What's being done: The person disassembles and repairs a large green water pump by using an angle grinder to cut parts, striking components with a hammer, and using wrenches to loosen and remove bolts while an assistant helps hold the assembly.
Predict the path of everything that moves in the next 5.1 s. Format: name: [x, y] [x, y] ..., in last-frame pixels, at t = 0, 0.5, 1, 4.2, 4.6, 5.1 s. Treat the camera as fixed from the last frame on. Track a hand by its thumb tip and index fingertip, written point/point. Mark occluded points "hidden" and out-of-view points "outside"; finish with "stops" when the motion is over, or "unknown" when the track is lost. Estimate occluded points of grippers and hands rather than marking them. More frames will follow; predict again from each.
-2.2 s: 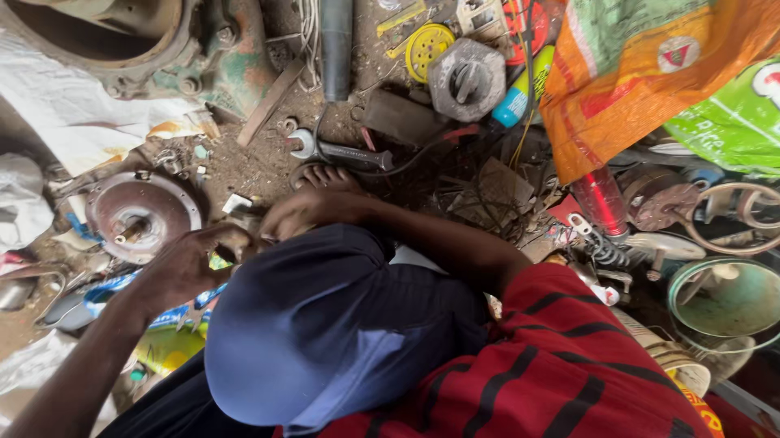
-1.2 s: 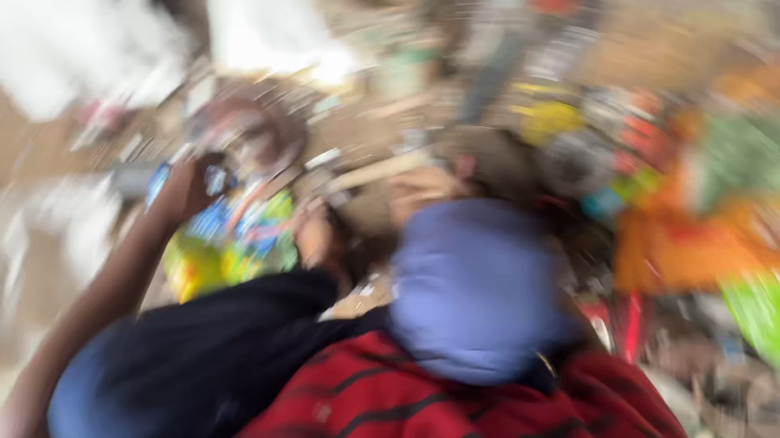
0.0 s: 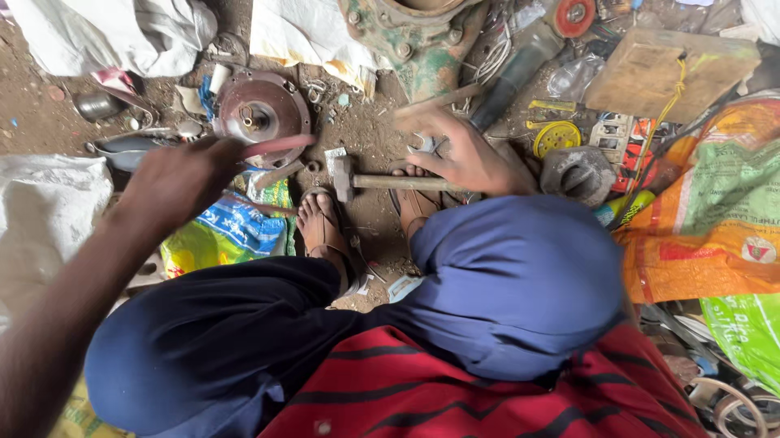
pink-handled pliers: [271, 148] [423, 180] [483, 115] [497, 54] [473, 90] [473, 92]
left hand: [238, 167]/[239, 154] [405, 182]/[403, 166] [314, 102]/[310, 71] [251, 150]/[280, 128] [256, 153]/[281, 136] [263, 154]/[284, 136]
right hand: [414, 161]/[409, 131] [419, 204]/[425, 204] [483, 162]/[473, 138] [547, 65]/[544, 18] [487, 144]/[501, 98] [478, 149]/[496, 101]

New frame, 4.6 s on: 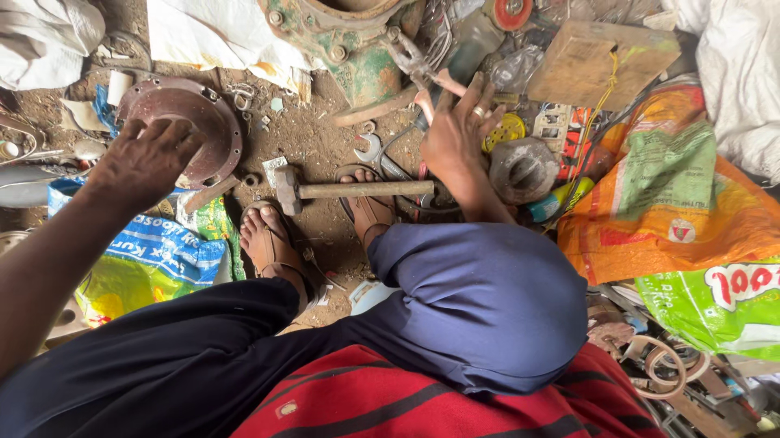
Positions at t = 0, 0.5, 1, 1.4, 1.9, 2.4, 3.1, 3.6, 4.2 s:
pink-handled pliers: [423, 77] [424, 79] [432, 78] [420, 74] [432, 6] [433, 58] [448, 53] [437, 55] [424, 58]
left hand: [168, 156]/[198, 132] [178, 157]/[203, 133] [187, 157]/[214, 135] [187, 159]/[213, 135] [177, 165]/[205, 139] [174, 164]/[203, 135] [175, 163]/[207, 135] [184, 163]/[205, 135] [184, 157]/[211, 130]
right hand: [441, 136]/[452, 85] [432, 142]/[448, 90] [438, 135]/[458, 80] [418, 138]/[427, 94] outside [457, 106]/[460, 67] [469, 72]/[468, 44] unknown

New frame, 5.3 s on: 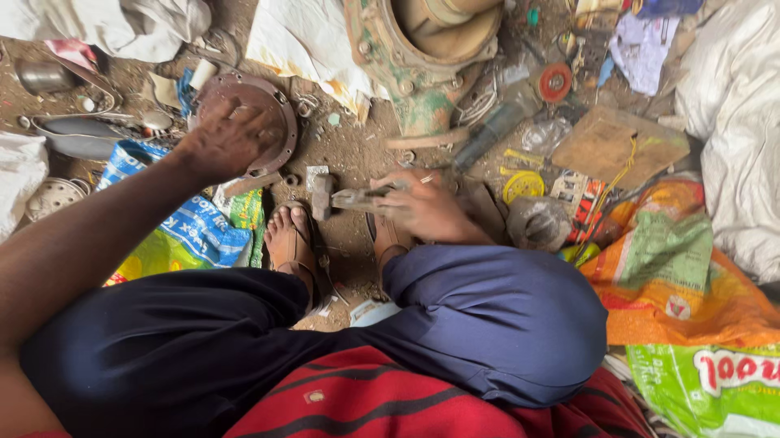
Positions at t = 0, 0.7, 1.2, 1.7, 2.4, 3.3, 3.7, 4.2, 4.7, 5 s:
pink-handled pliers: [368, 200] [368, 178] stops
left hand: [248, 155]/[274, 134] [224, 149]/[263, 129] stops
right hand: [404, 202]/[394, 189] [465, 84]/[467, 76] [459, 86]/[469, 76] [460, 88]/[468, 86] [458, 84]/[469, 90] [457, 87]/[473, 76] [453, 87]/[469, 77] [456, 84]/[467, 77] stops

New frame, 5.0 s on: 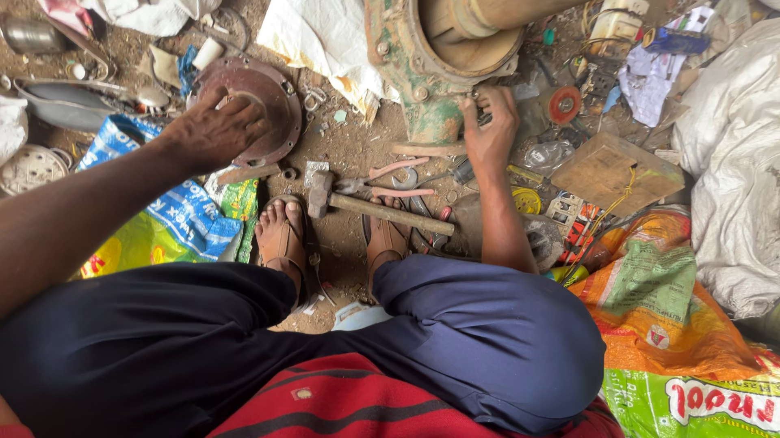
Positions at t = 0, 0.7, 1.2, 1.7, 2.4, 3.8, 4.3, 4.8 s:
pink-handled pliers: [372, 184] [372, 184] [372, 184] [379, 180] [490, 161] [512, 83] [479, 125] [504, 121]
right hand: [465, 99]/[477, 91] [475, 102]/[482, 90] [465, 94]/[478, 94] [413, 205]/[412, 187] [460, 220]/[467, 211] [548, 89]/[543, 67] [477, 172]/[492, 134] [517, 149]/[523, 117]

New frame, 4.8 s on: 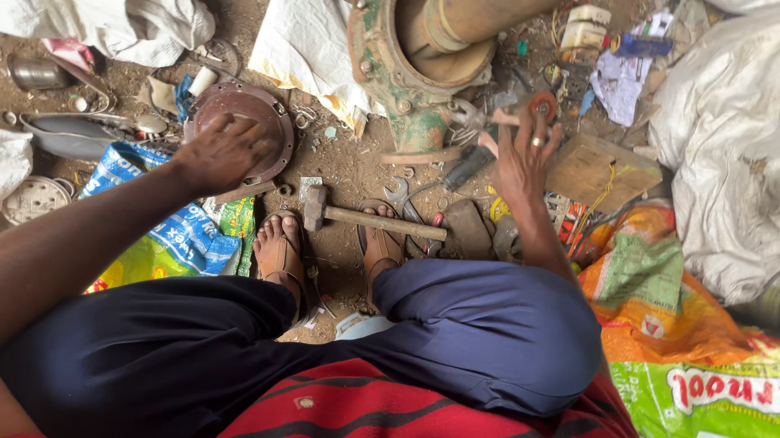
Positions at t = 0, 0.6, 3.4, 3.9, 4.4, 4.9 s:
pink-handled pliers: [487, 124] [405, 178] [361, 170] stops
large green water pump: [427, 61] [427, 61] [480, 44] [443, 4] [414, 6] [408, 15]
left hand: [246, 158]/[272, 141] [340, 139]/[360, 164] outside outside outside outside
right hand: [501, 150]/[505, 120] [420, 195]/[412, 166] [521, 129]/[488, 139] [551, 41]/[520, 73] outside/[497, 6] [491, 33]/[491, 29]

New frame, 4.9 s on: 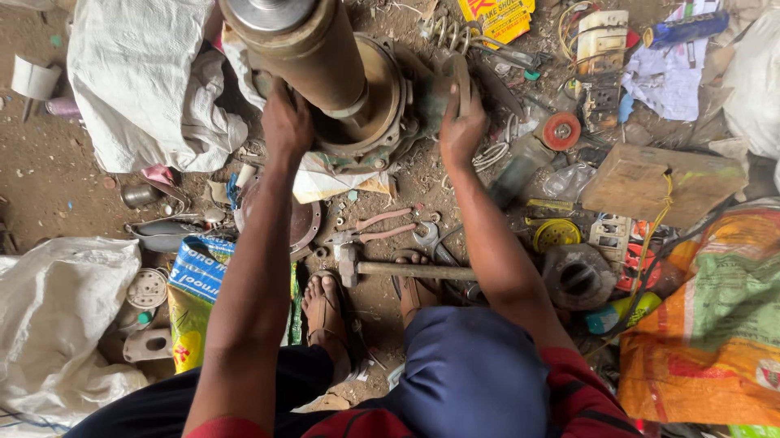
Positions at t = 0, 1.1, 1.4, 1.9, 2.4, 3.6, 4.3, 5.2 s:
large green water pump: [347, 103] [347, 125] [347, 125] [347, 125] [347, 125] [342, 105] stops
angle grinder with red disc: [522, 168] [540, 183] [541, 194] [520, 223] [488, 167] [454, 146] [452, 152] [459, 151]
left hand: [302, 85]/[294, 73] [425, 227]/[396, 208] [500, 294]/[492, 225] [483, 287]/[481, 233] [339, 177]/[335, 178] [288, 107]/[256, 87] stops
right hand: [458, 82]/[462, 75] [513, 185]/[525, 175] [525, 214]/[546, 190] [502, 222]/[507, 202] [479, 197]/[525, 134] [464, 184]/[505, 110] [459, 186]/[505, 115] [465, 185]/[512, 118]

